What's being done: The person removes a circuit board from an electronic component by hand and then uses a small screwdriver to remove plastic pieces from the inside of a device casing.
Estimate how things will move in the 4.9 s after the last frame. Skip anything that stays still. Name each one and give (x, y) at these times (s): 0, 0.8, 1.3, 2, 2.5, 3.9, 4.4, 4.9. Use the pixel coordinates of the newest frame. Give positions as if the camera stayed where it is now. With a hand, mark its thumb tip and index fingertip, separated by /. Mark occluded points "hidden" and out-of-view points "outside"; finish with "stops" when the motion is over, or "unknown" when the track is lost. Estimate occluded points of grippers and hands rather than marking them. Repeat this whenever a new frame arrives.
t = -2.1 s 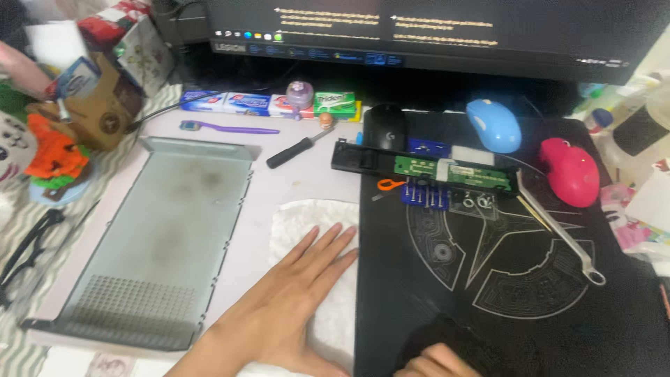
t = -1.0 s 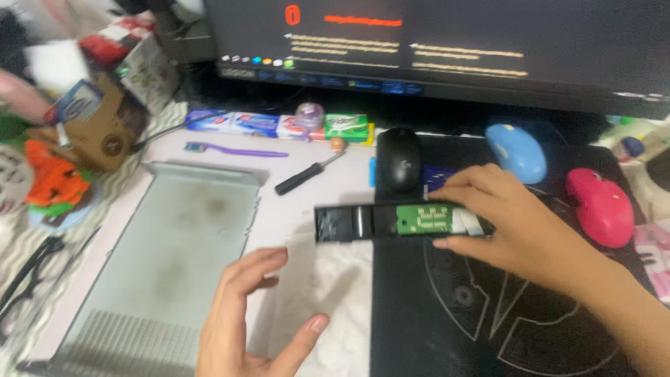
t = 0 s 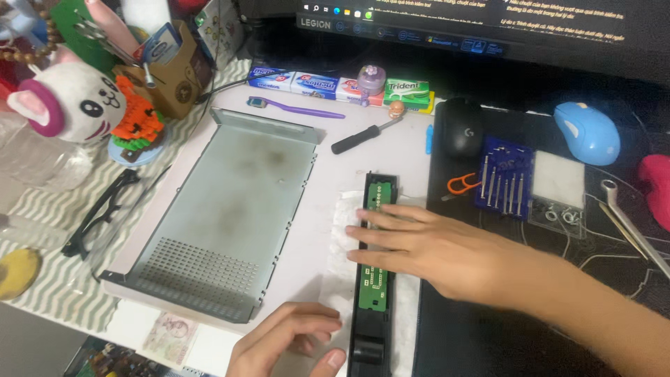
green circuit board with ribbon cable: (375, 246) (376, 244) (375, 241) (377, 240) (376, 243) (379, 237) (386, 238) (382, 241)
left hand: (340, 341)/(342, 333) (376, 314)/(376, 293) (377, 310)/(374, 303) (378, 299)/(374, 301) (372, 306)/(376, 300) (362, 302)/(378, 284) (376, 308)/(381, 297) (358, 268)/(357, 264)
right hand: (428, 251)/(352, 258) (407, 303)/(402, 293) (405, 211)/(398, 205) (398, 201)/(375, 196) (414, 215)/(375, 197) (418, 308)/(397, 279) (402, 329)/(400, 288) (441, 234)/(433, 227)

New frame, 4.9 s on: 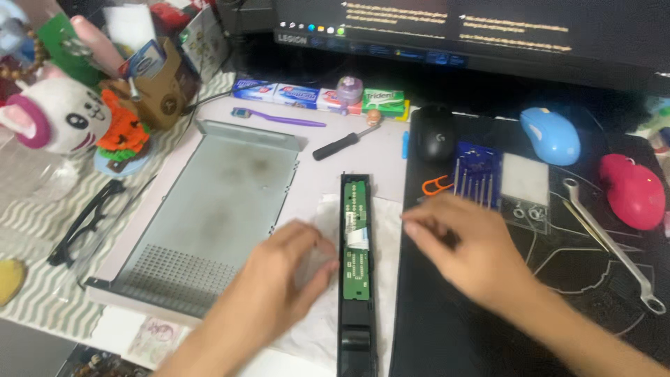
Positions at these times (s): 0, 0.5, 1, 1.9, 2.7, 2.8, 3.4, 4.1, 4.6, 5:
black plastic front panel: (357, 275) (357, 271) (356, 269) (354, 271) (355, 269) (355, 269) (359, 259) (363, 270) stops
left hand: (334, 265)/(334, 262) (334, 205)/(343, 189) (342, 210)/(350, 197) (343, 211)/(345, 199) (322, 192)/(309, 194) (320, 188)/(311, 180) (357, 188)/(364, 157) (357, 182)/(371, 159) (356, 184)/(368, 162) (356, 185)/(368, 164)
right hand: (410, 231)/(404, 225) (367, 182)/(364, 181) (365, 182)/(365, 184) (365, 175)/(358, 170) (437, 159)/(433, 155) (459, 160)/(449, 153) (497, 161)/(493, 158) (477, 156)/(460, 140) (485, 160)/(466, 149) (496, 166)/(475, 165)

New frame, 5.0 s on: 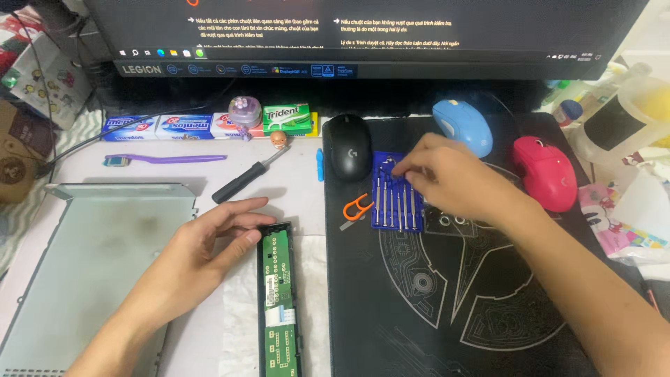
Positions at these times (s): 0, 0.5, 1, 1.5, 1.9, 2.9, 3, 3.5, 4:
black plastic front panel: (281, 335) (273, 346) (274, 343) (276, 343) (282, 345) (275, 345) (278, 345) (275, 345) (273, 347)
green circuit board with ribbon cable: (278, 305) (271, 313) (271, 313) (273, 312) (279, 313) (272, 316) stops
small silver precision screwdriver: (392, 205) (389, 204) (347, 214) (288, 229) (302, 222) (295, 217) (298, 217) (305, 213) (306, 212)
left hand: (255, 236)/(269, 204) (247, 239)/(261, 221) (249, 247)/(261, 228) (253, 246)/(265, 232) (260, 237)/(270, 237) (266, 237)/(278, 230) stops
right hand: (411, 174)/(393, 175) (387, 190)/(392, 181) (398, 158)/(395, 152) (293, 234)/(293, 230) (296, 228)/(296, 223) (285, 214)/(285, 234) (289, 213)/(287, 234) (298, 208)/(294, 225) (298, 204)/(298, 224)

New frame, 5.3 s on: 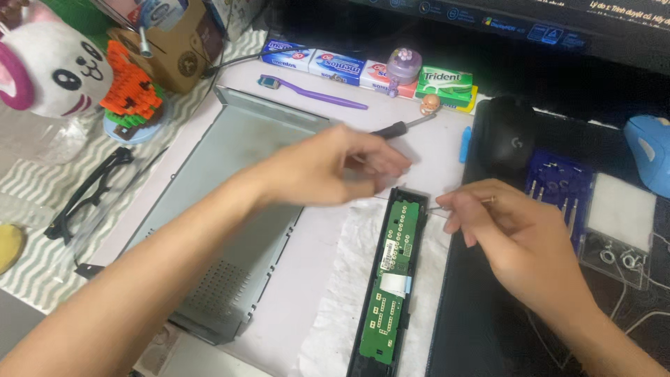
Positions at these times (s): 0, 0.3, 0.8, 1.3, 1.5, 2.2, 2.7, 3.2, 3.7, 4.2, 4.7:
black plastic front panel: (387, 306) (386, 304) (386, 304) (376, 311) (374, 310) (378, 311) (378, 312) (382, 315) stops
green circuit board with ribbon cable: (392, 278) (390, 277) (390, 276) (377, 280) (375, 281) (378, 281) stops
small silver precision screwdriver: (462, 204) (449, 211) (447, 258) (461, 268) (486, 265) (437, 284) (467, 263) (455, 264) (445, 249) (434, 233) (424, 217)
left hand: (382, 188)/(411, 168) (374, 233)/(395, 186) (381, 241)/(395, 223) (374, 267)/(372, 240) (368, 275)/(368, 248) outside outside/(399, 367) (423, 370)/(421, 302) (410, 362)/(419, 314) (410, 374)/(417, 324) outside/(384, 343)
right hand: (459, 198)/(438, 216) (436, 211)/(424, 214) (438, 258)/(427, 262) (460, 267)/(445, 279) (491, 259)/(461, 279) (408, 288)/(412, 306) (444, 277)/(463, 302) (433, 288)/(449, 285) (392, 249)/(406, 255) (388, 251)/(398, 245) (383, 251)/(411, 258)

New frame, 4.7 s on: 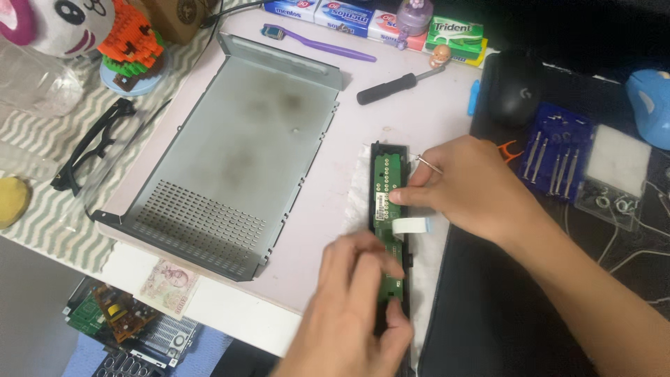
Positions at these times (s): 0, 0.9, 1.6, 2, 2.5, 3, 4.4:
green circuit board with ribbon cable: (389, 225) (391, 227) (390, 229) (391, 225) (395, 225) (397, 221) (324, 189)
left hand: (393, 309)/(396, 274) (402, 306)/(384, 295) (392, 304)/(370, 306) (392, 300)/(377, 284) (400, 302)/(387, 282) (414, 298)/(401, 276) (204, 173)/(233, 188)
right hand: (390, 200)/(417, 205) (400, 191)/(408, 200) (390, 178)/(382, 165) (401, 182)/(383, 171) (417, 181)/(391, 166) (420, 160)/(406, 159) (424, 157)/(419, 161)

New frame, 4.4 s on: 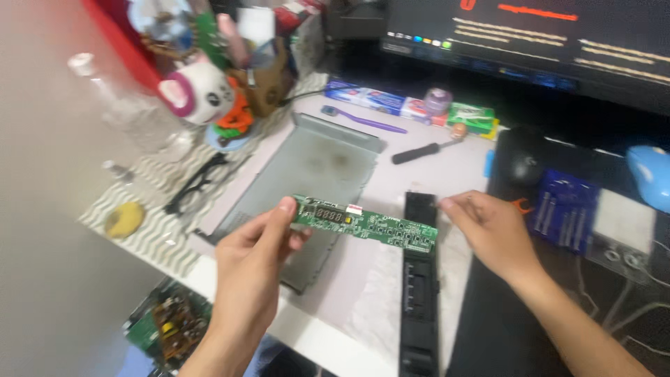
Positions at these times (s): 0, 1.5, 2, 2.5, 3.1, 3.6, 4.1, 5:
black plastic front panel: (420, 293) (420, 293) (420, 289) (472, 290) (466, 300) (468, 304) (467, 299) (462, 291)
green circuit board with ribbon cable: (364, 224) (325, 158) stops
small silver precision screwdriver: hidden (472, 210) (468, 211) (545, 228) (507, 288) (500, 296) (495, 299) hidden
left hand: (289, 202)/(303, 215) (278, 139)/(274, 140) (384, 263)/(383, 234) (454, 253)/(469, 240) (452, 264)/(465, 245) (455, 269)/(471, 249) (454, 266)/(466, 248) (449, 257)/(460, 242)
right hand: (445, 206)/(441, 209) (445, 211)/(444, 209) (436, 216)/(455, 237) (499, 224)/(498, 211) (489, 268)/(490, 261) (493, 284)/(490, 280) (487, 283)/(483, 279) (583, 247)/(536, 273)

